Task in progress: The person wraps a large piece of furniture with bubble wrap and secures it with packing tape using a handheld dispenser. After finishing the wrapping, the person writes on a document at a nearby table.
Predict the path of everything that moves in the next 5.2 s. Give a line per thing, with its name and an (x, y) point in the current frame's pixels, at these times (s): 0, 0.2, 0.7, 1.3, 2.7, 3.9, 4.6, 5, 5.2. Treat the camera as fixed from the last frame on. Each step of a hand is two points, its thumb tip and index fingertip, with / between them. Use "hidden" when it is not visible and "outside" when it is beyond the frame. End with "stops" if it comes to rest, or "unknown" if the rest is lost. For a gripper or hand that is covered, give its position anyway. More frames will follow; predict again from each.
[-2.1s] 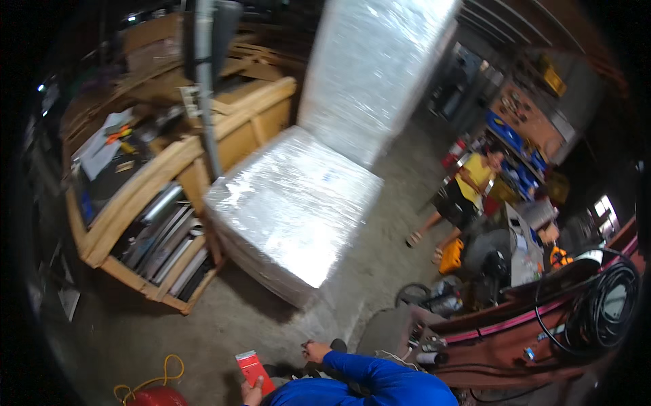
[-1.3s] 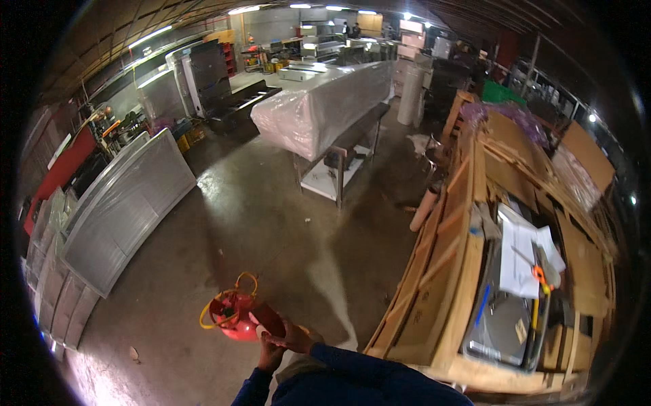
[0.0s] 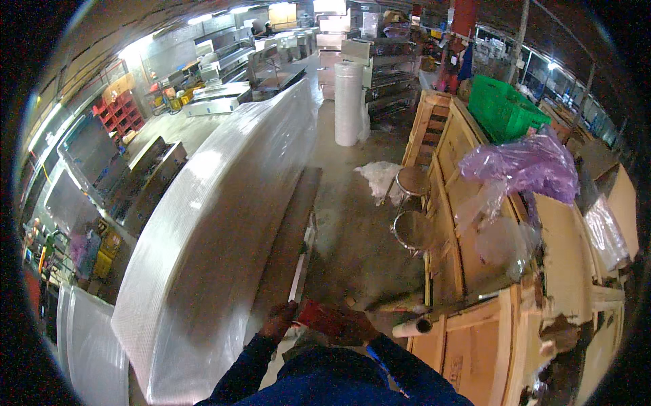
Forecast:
red tape dispenser with clear tape roll: (321, 319) (324, 274) (335, 211) (315, 134) (254, 254) outside outside (308, 351) (334, 324)
left hand: (293, 305)/(300, 311) (306, 265)/(308, 265) (323, 197)/(325, 203) (304, 119)/(300, 116) (251, 219)/(262, 207) outside (199, 399)/(190, 394) (235, 352)/(221, 345) (238, 320)/(222, 330)
right hand: (329, 340)/(325, 313) (331, 286)/(328, 268) (347, 212)/(348, 212) (318, 131)/(314, 132) (260, 251)/(256, 245) outside outside (306, 360)/(304, 350) (334, 337)/(335, 329)

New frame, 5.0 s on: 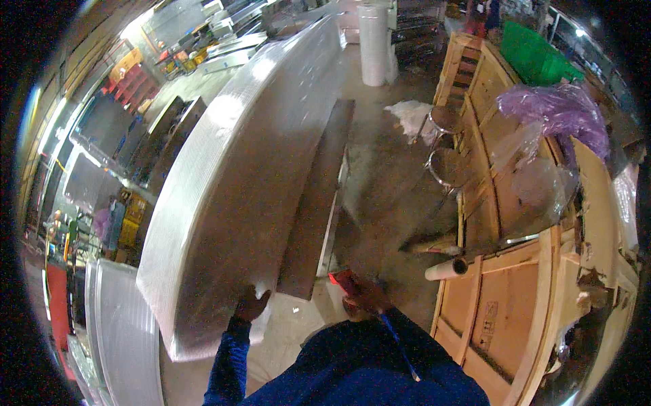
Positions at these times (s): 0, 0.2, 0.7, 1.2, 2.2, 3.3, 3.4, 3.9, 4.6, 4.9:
red tape dispenser with clear tape roll: (347, 287) (374, 258) (357, 149) (361, 105) (337, 83) (289, 240) (288, 263) (266, 373) (242, 386) (292, 347)
left hand: (269, 294)/(254, 288) (272, 259)/(255, 271) (324, 153)/(325, 156) (343, 105)/(344, 108) (330, 69)/(327, 69) (273, 201)/(282, 186) (270, 215)/(279, 198) (297, 328)/(289, 323) (230, 334)/(225, 322) (219, 333)/(232, 328)
right hand: (345, 298)/(343, 287) (374, 272)/(375, 264) (362, 159)/(360, 156) (364, 94)/(363, 92) (342, 80)/(338, 83) (292, 239)/(288, 232) (285, 261)/(278, 248) (266, 370)/(261, 355) (244, 392)/(236, 379) (296, 359)/(288, 341)

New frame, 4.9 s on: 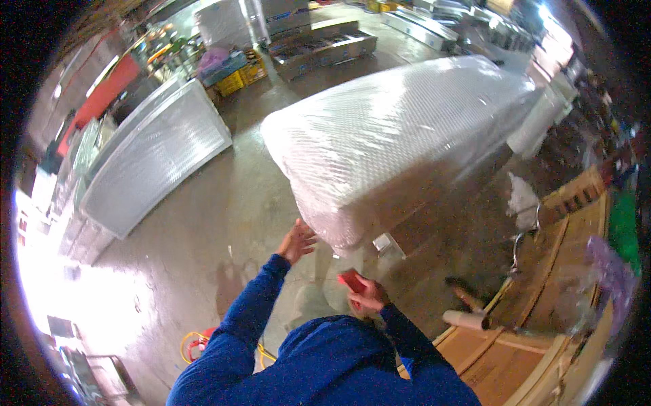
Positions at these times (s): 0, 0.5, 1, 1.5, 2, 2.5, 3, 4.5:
red tape dispenser with clear tape roll: (354, 285) (355, 292) (297, 273) (279, 246) (317, 250) (327, 266) (298, 276) (320, 231)
left hand: (300, 224)/(312, 229) (334, 242)/(337, 246) (299, 249)/(298, 258) (300, 213)/(302, 213) (345, 195)/(364, 184) (335, 242)/(349, 254) (322, 259)/(334, 257) (322, 215)/(334, 229)
right hand: (350, 297)/(352, 277) (350, 300)/(360, 282) (282, 287)/(301, 267) (258, 252)/(281, 249) (298, 251)/(321, 246) (306, 266)/(334, 268) (282, 269)/(297, 275) (302, 227)/(316, 230)

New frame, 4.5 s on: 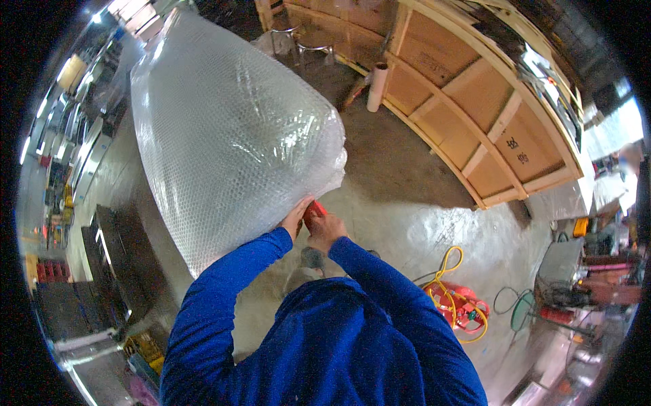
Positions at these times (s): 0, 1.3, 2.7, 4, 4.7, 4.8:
red tape dispenser with clear tape roll: (315, 215) (257, 282) (286, 293) (300, 242) (323, 273) (327, 282)
left hand: (296, 219)/(310, 204) (219, 224)/(219, 230) (276, 266)/(282, 274) (271, 232)/(283, 218) (298, 243)/(298, 230) (333, 234)/(323, 233)
right hand: (314, 236)/(314, 222) (261, 307)/(257, 276) (285, 319)/(287, 293) (299, 258)/(300, 241) (309, 288)/(322, 274) (311, 293)/(333, 279)

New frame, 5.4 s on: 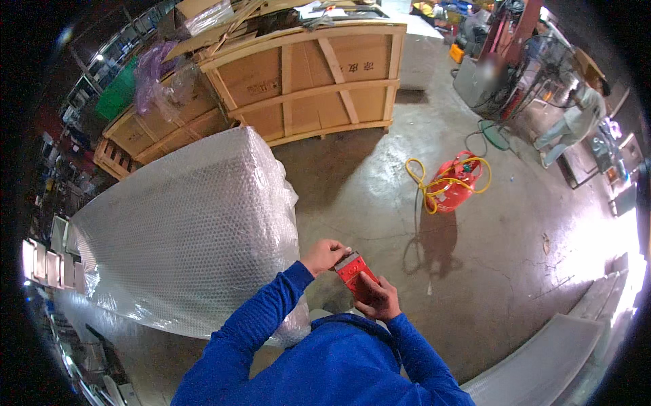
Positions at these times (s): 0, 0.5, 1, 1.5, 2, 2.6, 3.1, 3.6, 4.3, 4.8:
red tape dispenser with clear tape roll: (357, 277) (309, 232) (294, 221) (331, 336) (336, 358) (337, 292) (304, 241) (300, 238) (341, 348) (340, 340)
left hand: (348, 249)/(347, 256) (282, 172)/(276, 169) (272, 177)/(264, 175) (290, 315)/(283, 306) (292, 347)/(290, 333) (326, 263)/(328, 269) (275, 166)/(270, 161) (279, 187)/(273, 178) (300, 330)/(288, 321) (307, 345)/(300, 333)
right hand: (358, 303)/(361, 273) (318, 233)/(313, 221) (302, 210)/(291, 207) (339, 333)/(320, 322) (326, 354)/(318, 348) (340, 318)/(346, 287) (309, 234)/(303, 225) (308, 226)/(297, 222) (349, 345)/(330, 332) (335, 348)/(327, 334)

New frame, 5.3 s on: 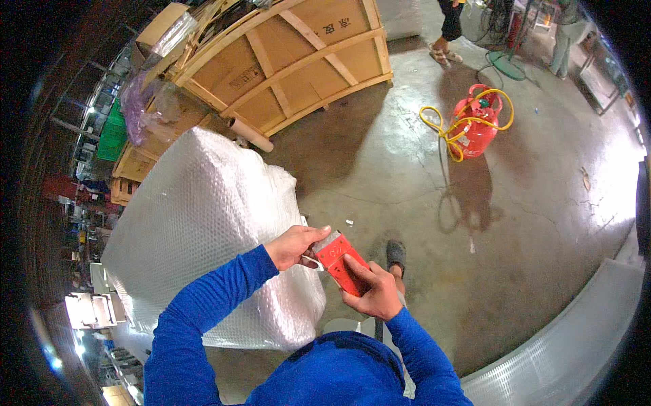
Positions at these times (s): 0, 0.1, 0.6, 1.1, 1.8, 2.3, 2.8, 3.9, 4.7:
red tape dispenser with clear tape roll: (341, 263) (341, 252) (311, 215) (298, 210) (357, 323) (330, 292) (310, 234) (303, 204) (338, 312)
left hand: (328, 228)/(331, 244) (328, 219)/(327, 235) (282, 165)/(274, 168) (268, 176)/(265, 175) (316, 338)/(309, 320) (267, 331)/(257, 312) (265, 350)/(242, 334) (263, 358)/(239, 346) (255, 328)/(236, 308)
right hand: (347, 293)/(348, 255) (345, 280)/(347, 243) (315, 215)/(313, 202) (298, 202)/(293, 198) (353, 332)/(342, 329) (340, 300)/(353, 274) (316, 241)/(334, 213) (308, 207)/(325, 190) (343, 317)/(366, 291)

